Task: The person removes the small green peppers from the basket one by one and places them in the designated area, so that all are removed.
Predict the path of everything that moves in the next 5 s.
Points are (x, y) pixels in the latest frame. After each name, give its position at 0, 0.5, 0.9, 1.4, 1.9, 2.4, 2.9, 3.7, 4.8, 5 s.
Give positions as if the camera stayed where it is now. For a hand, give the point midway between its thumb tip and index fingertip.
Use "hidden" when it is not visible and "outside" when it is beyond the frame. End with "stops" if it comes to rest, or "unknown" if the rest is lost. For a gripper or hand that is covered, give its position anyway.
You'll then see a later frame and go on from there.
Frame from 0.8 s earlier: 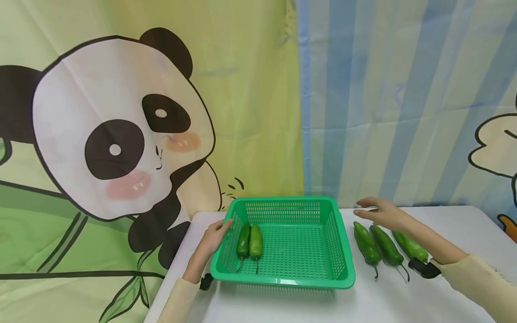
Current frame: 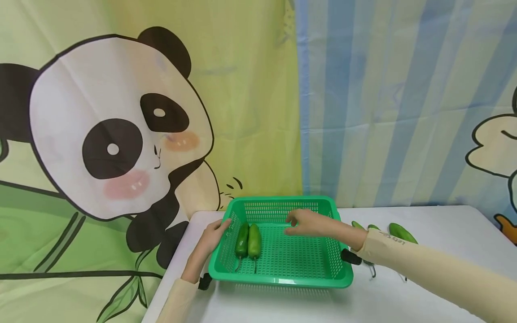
light green pepper: (254, 242) (254, 242) (254, 242) (254, 242) (258, 241) (259, 241) (260, 240) (288, 231) (345, 218) (353, 218)
right hand: (283, 230) (263, 241) (258, 241) (252, 236) (254, 234) (256, 238) (258, 242) (288, 232) (347, 218) (356, 218)

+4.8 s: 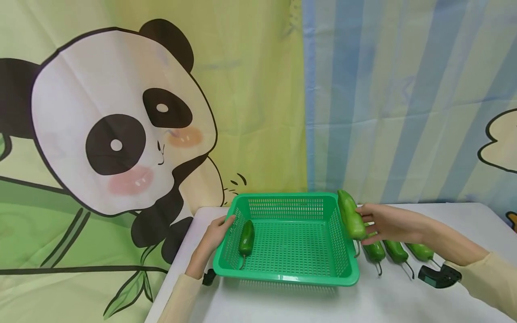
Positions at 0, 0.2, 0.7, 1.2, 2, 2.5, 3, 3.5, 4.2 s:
light green pepper: (351, 216) (360, 216) (378, 222) (410, 225) (438, 242) (438, 243) (431, 242) stops
right hand: (354, 216) (363, 216) (381, 221) (412, 224) (444, 244) (444, 246) unknown

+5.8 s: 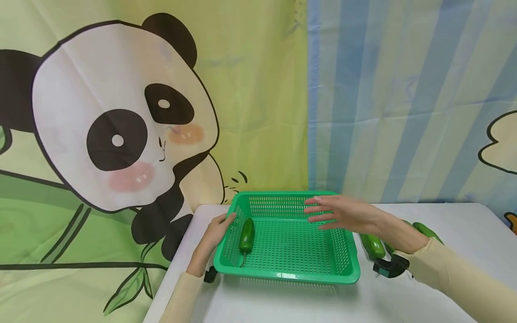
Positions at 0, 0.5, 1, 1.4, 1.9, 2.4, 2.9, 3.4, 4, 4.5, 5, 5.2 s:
dark green pepper: (247, 235) (247, 235) (247, 235) (247, 235) (246, 234) (245, 234) (246, 234) (254, 228) (274, 226) (302, 219) (328, 216) (336, 217)
right hand: (309, 203) (276, 206) (254, 228) (247, 236) (245, 235) (245, 235) (245, 235) (252, 230) (272, 227) (301, 222) (327, 219) (336, 221)

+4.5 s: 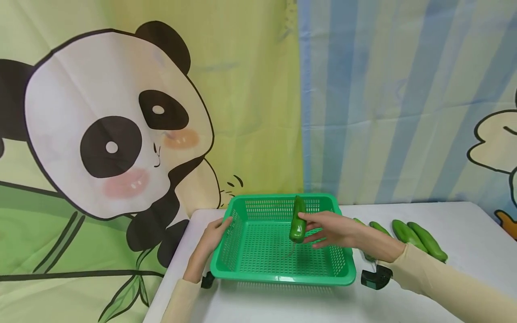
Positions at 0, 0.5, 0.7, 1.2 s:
dark green pepper: (298, 221) (323, 218) (331, 219) hidden
right hand: (297, 224) (322, 221) (331, 223) unknown

